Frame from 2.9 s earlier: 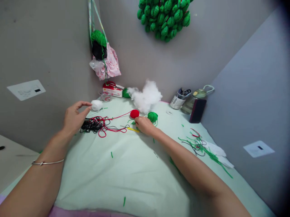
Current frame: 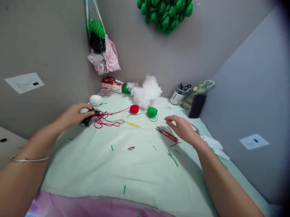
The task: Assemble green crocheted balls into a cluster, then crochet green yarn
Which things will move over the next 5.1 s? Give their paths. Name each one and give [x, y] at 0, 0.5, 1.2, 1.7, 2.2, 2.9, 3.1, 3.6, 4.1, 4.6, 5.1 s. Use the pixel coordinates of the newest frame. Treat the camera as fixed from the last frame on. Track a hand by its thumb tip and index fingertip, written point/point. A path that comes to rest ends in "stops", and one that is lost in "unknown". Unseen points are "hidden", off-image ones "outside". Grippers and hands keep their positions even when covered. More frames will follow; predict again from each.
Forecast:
tangled black and red yarn bundle: [93, 117] [97, 112] [107, 90] [97, 58] [100, 26] [96, 27] [94, 31] [99, 39] [97, 49] [96, 73] [97, 98]
left hand: [96, 112]/[93, 111] [99, 100]/[101, 99] [113, 84]/[109, 85] [93, 37]/[100, 41] outside outside outside [85, 1]/[90, 7] [88, 15]/[87, 18] [92, 52]/[92, 53] [98, 85]/[94, 87]
right hand: [168, 122]/[165, 121] [154, 119]/[150, 120] [150, 126]/[146, 127] [127, 123]/[124, 124] [100, 111]/[97, 110] [88, 107]/[86, 107] [87, 113]/[85, 114] [61, 126]/[72, 122] [107, 120]/[105, 123] [121, 125]/[119, 126] [139, 136]/[134, 139]

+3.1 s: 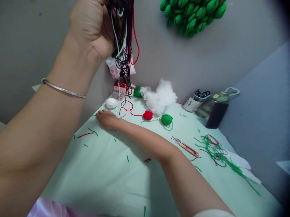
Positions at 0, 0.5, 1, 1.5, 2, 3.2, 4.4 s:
tangled black and red yarn bundle: [123, 37] [124, 45] [122, 56] [116, 80] [113, 105] [116, 122] [116, 122]
left hand: outside [119, 6]/[120, 12] [119, 20]/[120, 24] [116, 58]/[117, 60] [118, 92]/[113, 94] unknown
right hand: [101, 118]/[98, 119] [77, 132]/[86, 127] [122, 127]/[119, 130] [137, 134]/[133, 135] [157, 149]/[150, 150] [214, 147]/[207, 141] [171, 191]/[170, 194]

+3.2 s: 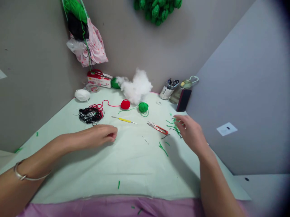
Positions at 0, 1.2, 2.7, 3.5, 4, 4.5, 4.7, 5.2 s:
thin metal needle: [145, 140] [145, 141] [125, 105] [111, 102] hidden hidden hidden hidden
right hand: [176, 123]/[171, 120] [143, 163]/[142, 167] [127, 98]/[129, 101] [108, 95]/[113, 95] [101, 41]/[102, 45] [105, 55]/[105, 57] [121, 70]/[122, 73] [156, 126]/[154, 124]

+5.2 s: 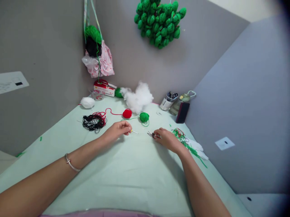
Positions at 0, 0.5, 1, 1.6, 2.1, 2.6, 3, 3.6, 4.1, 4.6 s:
yellow crochet hook: [132, 131] [135, 139] [132, 138] [132, 138] [132, 138] [132, 138] [132, 138] [129, 137] [145, 139] [151, 137]
orange thread snips: [155, 136] [160, 136] [165, 137] stops
green yarn ball: [144, 118] [144, 118] [144, 118] [144, 117] [138, 124] [139, 126] [143, 124] [150, 111] stops
left hand: [132, 128]/[130, 130] [130, 137]/[135, 136] [136, 122]/[138, 113] [144, 102]/[144, 108] [135, 127]/[136, 117] [133, 132]/[134, 129] [130, 129]/[130, 127] [122, 123]/[122, 124] [129, 121]/[129, 127] [135, 127]/[136, 132]
right hand: [156, 137]/[154, 134] [151, 126]/[150, 122] [153, 115]/[152, 117] [148, 119]/[148, 110] [141, 130]/[138, 119] [139, 131]/[138, 122] [146, 121]/[147, 118] [135, 140]/[132, 140] [145, 144]/[142, 146] [144, 137]/[144, 139]

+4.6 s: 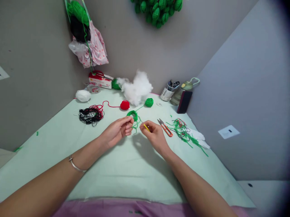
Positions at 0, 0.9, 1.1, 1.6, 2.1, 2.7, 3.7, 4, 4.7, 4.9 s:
yellow crochet hook: [146, 127] [146, 129] [149, 125] [153, 124] [161, 118] [180, 116] [147, 124] [148, 120] [145, 113] [142, 115]
left hand: [132, 118]/[133, 124] [136, 128]/[137, 130] [132, 124]/[129, 129] [138, 124]/[137, 133] [135, 120]/[137, 124] [134, 122]/[135, 127] [137, 126]/[138, 125] [137, 126]/[139, 124] [139, 130]/[140, 127] [140, 131]/[141, 131]
right hand: [142, 129]/[141, 130] [137, 132]/[138, 136] [141, 126]/[140, 130] [143, 126]/[142, 131] [153, 120]/[150, 124] [175, 116]/[173, 118] [136, 131]/[135, 135] [139, 127]/[138, 132] [140, 127]/[134, 126] [140, 129]/[132, 129]

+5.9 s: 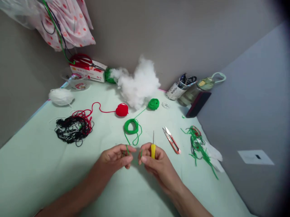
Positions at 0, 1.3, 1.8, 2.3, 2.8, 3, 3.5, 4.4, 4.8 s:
yellow crochet hook: [153, 151] [150, 165] [146, 166] [148, 163] [151, 162] [155, 161] [149, 166] [150, 163] [152, 160]
left hand: [135, 156]/[135, 152] [134, 168]/[137, 151] [134, 168]/[139, 153] [133, 166]/[137, 153] [137, 163]/[135, 148] [138, 164]/[137, 148] [134, 165]/[136, 149] [134, 166]/[135, 163] [133, 164]/[135, 162]
right hand: [140, 157]/[140, 155] [133, 172]/[137, 166] [131, 171]/[136, 167] [133, 171]/[137, 165] [136, 169]/[138, 164] [140, 169]/[139, 162] [133, 175]/[133, 170] [136, 169]/[137, 167] [136, 165]/[138, 160]

